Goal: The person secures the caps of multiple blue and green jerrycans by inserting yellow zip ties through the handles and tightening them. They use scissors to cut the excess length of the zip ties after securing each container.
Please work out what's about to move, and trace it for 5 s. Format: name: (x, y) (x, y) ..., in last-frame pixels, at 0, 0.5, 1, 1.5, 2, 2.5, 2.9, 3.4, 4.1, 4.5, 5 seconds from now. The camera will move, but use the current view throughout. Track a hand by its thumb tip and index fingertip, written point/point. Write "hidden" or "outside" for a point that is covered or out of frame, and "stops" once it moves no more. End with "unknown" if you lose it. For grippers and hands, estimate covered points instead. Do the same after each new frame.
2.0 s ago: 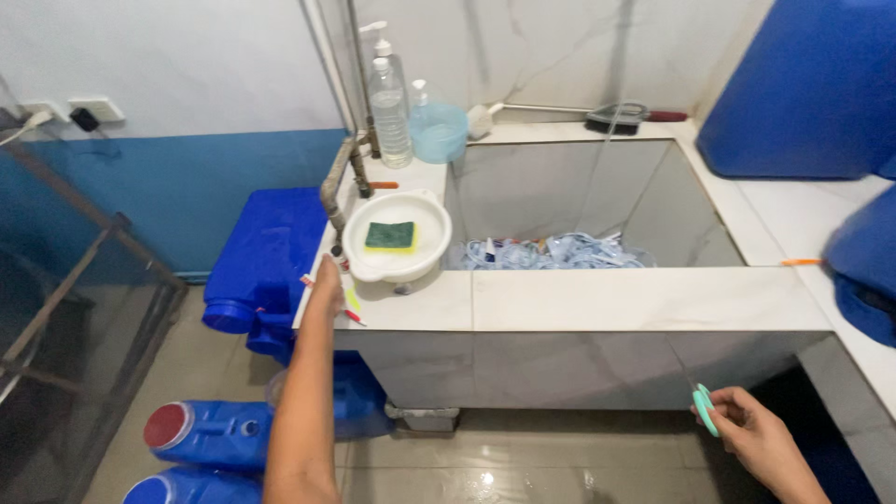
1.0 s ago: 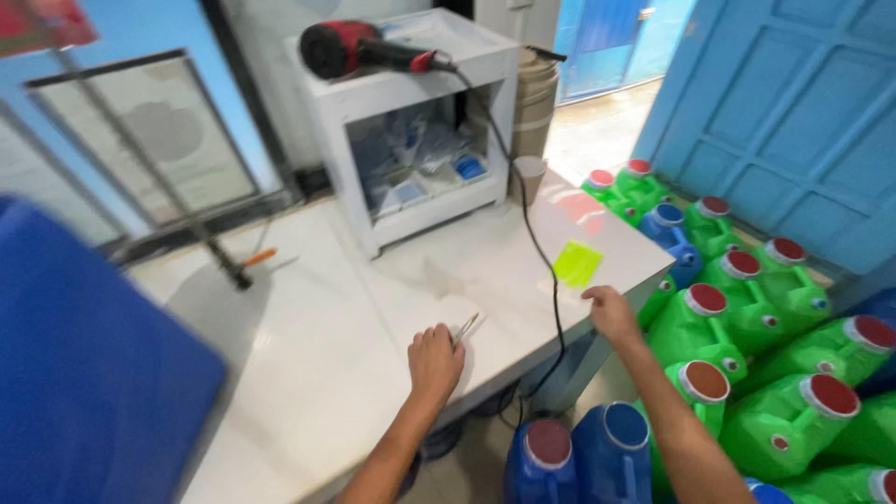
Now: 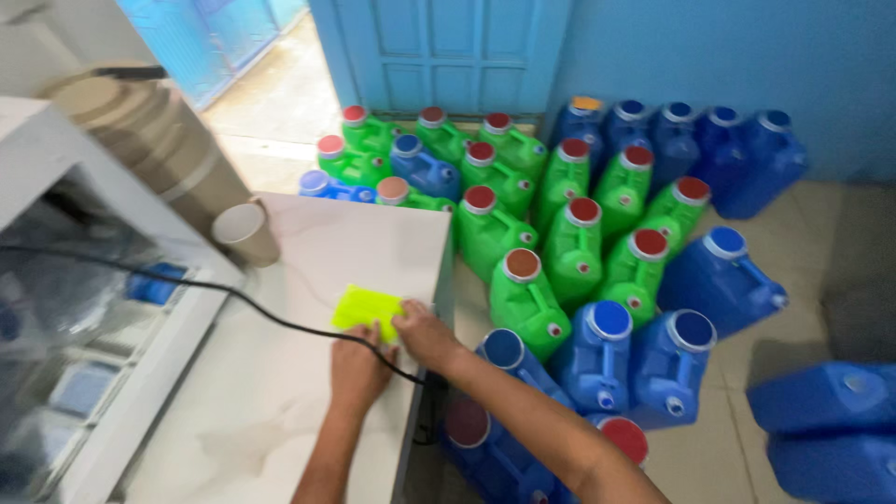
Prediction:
clear bag of yellow zip ties: (368, 312) (381, 324) (380, 329) (378, 331) (374, 328) (370, 326) (348, 314) (359, 306) (383, 285) (359, 294) (360, 297)
left hand: (395, 350)/(375, 326) (388, 350)/(376, 326) (383, 338)/(376, 335) (383, 336)/(374, 338) (370, 333)/(362, 334) (359, 333)/(349, 315) (375, 328)/(355, 313) (389, 337)/(379, 327) (371, 311)/(366, 308) (368, 328)/(364, 320) (352, 326)/(350, 318)
right hand: (400, 334)/(400, 324) (397, 339)/(411, 324) (408, 324)/(409, 326) (407, 326)/(407, 328) (408, 328)/(404, 327) (399, 338)/(396, 335) (380, 340)/(384, 339) (389, 338)/(386, 334) (391, 322)/(400, 322) (388, 317)/(390, 316) (398, 318)/(401, 317)

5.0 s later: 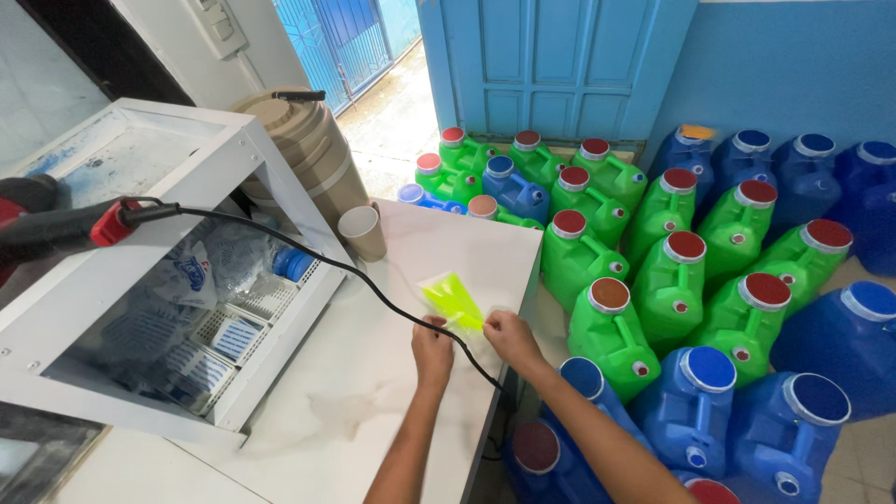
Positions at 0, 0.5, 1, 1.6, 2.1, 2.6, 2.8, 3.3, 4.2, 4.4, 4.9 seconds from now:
pair of yellow zip ties: hidden hidden (528, 355) (882, 443) outside outside outside outside (690, 410) (699, 404) (728, 384)
left hand: (442, 329)/(441, 321) (414, 335)/(414, 330) (501, 341)/(504, 325) (806, 396)/(822, 395) outside outside outside outside (684, 403)/(681, 402) (692, 407)/(689, 406) (720, 389)/(718, 386)
right hand: (485, 327)/(488, 327) (487, 330)/(491, 333) (551, 374)/(543, 382) outside/(876, 453) outside outside outside outside (717, 432)/(707, 440) (703, 419)/(700, 418) (729, 400)/(727, 394)

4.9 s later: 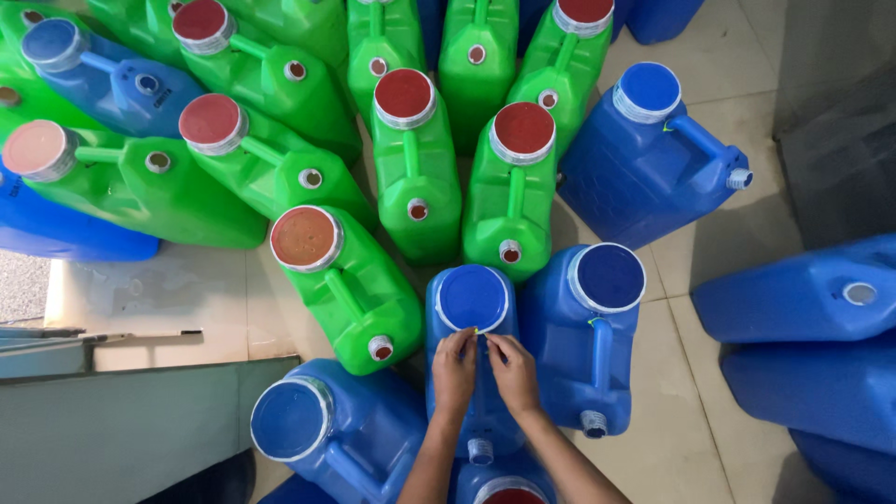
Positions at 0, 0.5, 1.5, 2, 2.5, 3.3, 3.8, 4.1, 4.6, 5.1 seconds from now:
mint-handled scissors: outside outside outside outside outside outside (503, 446) (535, 412) (503, 387) (500, 391)
pair of yellow zip ties: (476, 333) (478, 333) (479, 342) (478, 345) (465, 368) (467, 372) (468, 375) (452, 361) hidden hidden
left hand: (474, 336)/(473, 329) (475, 337)/(473, 330) (458, 345)/(459, 356) (453, 346)/(455, 361) outside/(96, 500) outside (496, 406)/(503, 405) (503, 351)/(501, 348) (503, 342)/(502, 333) (507, 339)/(504, 335)
right hand: (489, 342)/(488, 333) (488, 341)/(486, 334) (501, 332)/(503, 339) (511, 344)/(512, 348) (483, 323)/(479, 318) outside (506, 464)/(499, 457) (534, 414)/(531, 422) (498, 389)/(509, 408) (492, 390)/(507, 414)

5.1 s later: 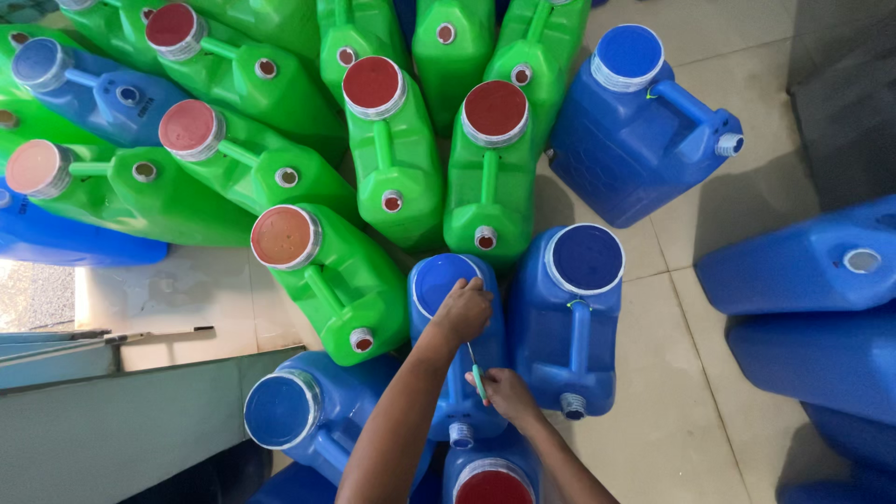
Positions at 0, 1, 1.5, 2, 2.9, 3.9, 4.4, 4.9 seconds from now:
mint-handled scissors: (476, 375) (485, 374) (486, 377) (492, 383) (459, 359) (477, 363) (225, 453) outside
pair of yellow zip ties: hidden (437, 342) (437, 331) (441, 327) (449, 327) (461, 330) hidden hidden
yellow zip tie offcuts: hidden hidden hidden hidden hidden (440, 332) outside outside
left hand: (484, 322)/(481, 318) (482, 337)/(484, 333) (484, 338)/(491, 334) (486, 340)/(488, 336) (443, 332)/(443, 335) (435, 330)/(437, 330) outside outside
right hand: (466, 375)/(483, 398) (473, 368)/(489, 382) (474, 368)/(492, 388) (486, 365)/(490, 383) (444, 355)/(460, 376) (466, 367)/(479, 378) (241, 477)/(268, 444) outside

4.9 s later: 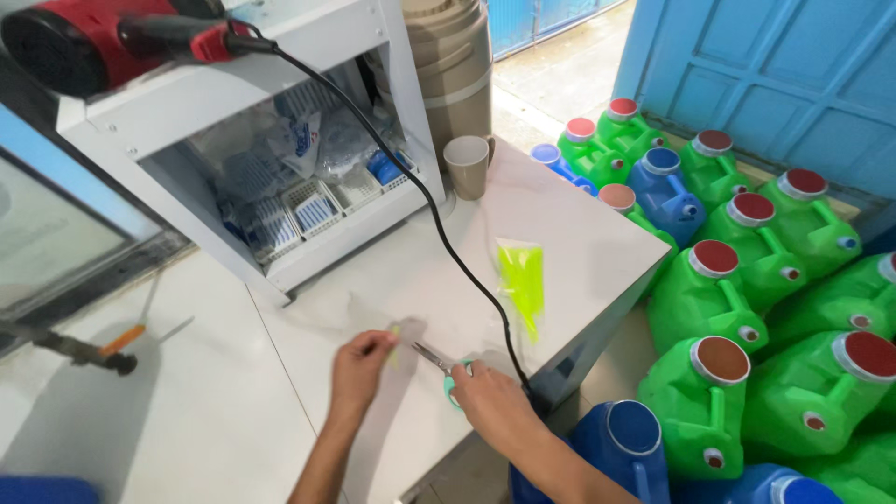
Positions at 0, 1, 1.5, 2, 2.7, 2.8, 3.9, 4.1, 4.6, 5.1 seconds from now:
pair of yellow zip ties: hidden (540, 311) (554, 316) (546, 313) (420, 283) (376, 286) outside outside outside outside
single yellow zip tie: hidden hidden hidden hidden (480, 319) (480, 321) (485, 347) stops
yellow zip tie offcuts: (393, 343) (464, 333) (456, 339) (447, 346) stops
left hand: (396, 334)/(397, 336) (461, 335)/(452, 335) (465, 316)/(468, 309) (532, 293)/(546, 290) (408, 270)/(420, 272) (389, 268)/(402, 272) (716, 464)/(737, 493) outside outside outside
right hand: (452, 396)/(460, 382) (561, 320)/(562, 321) (576, 331)/(575, 335) (578, 344)/(577, 348) (515, 348)/(514, 352) (497, 351)/(500, 352) outside outside outside outside

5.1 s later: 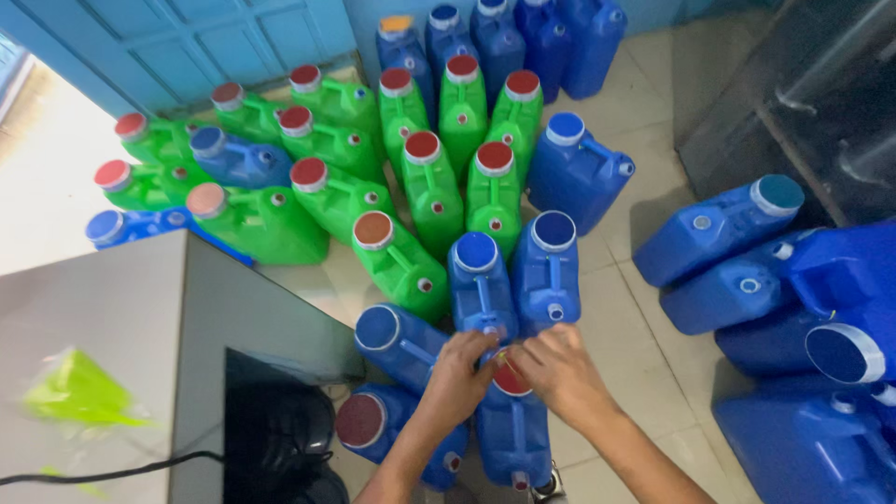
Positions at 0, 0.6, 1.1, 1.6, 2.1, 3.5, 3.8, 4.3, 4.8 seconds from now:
pair of yellow zip ties: (498, 356) (491, 413) (520, 398) (515, 391) (517, 392) (517, 402) (509, 400) stops
left hand: (493, 358)/(488, 330) (479, 411)/(478, 410) (514, 400)/(511, 396) (514, 395)/(512, 391) (515, 395)/(514, 391) (501, 398)/(503, 408) (458, 383)/(459, 390) (362, 425)/(366, 421) (410, 424)/(416, 423)
right hand: (527, 367)/(513, 350) (532, 413)/(530, 426) (527, 406)/(528, 404) (525, 402)/(524, 395) (526, 402)/(525, 396) (545, 402)/(543, 404) (491, 332)/(492, 328) outside outside

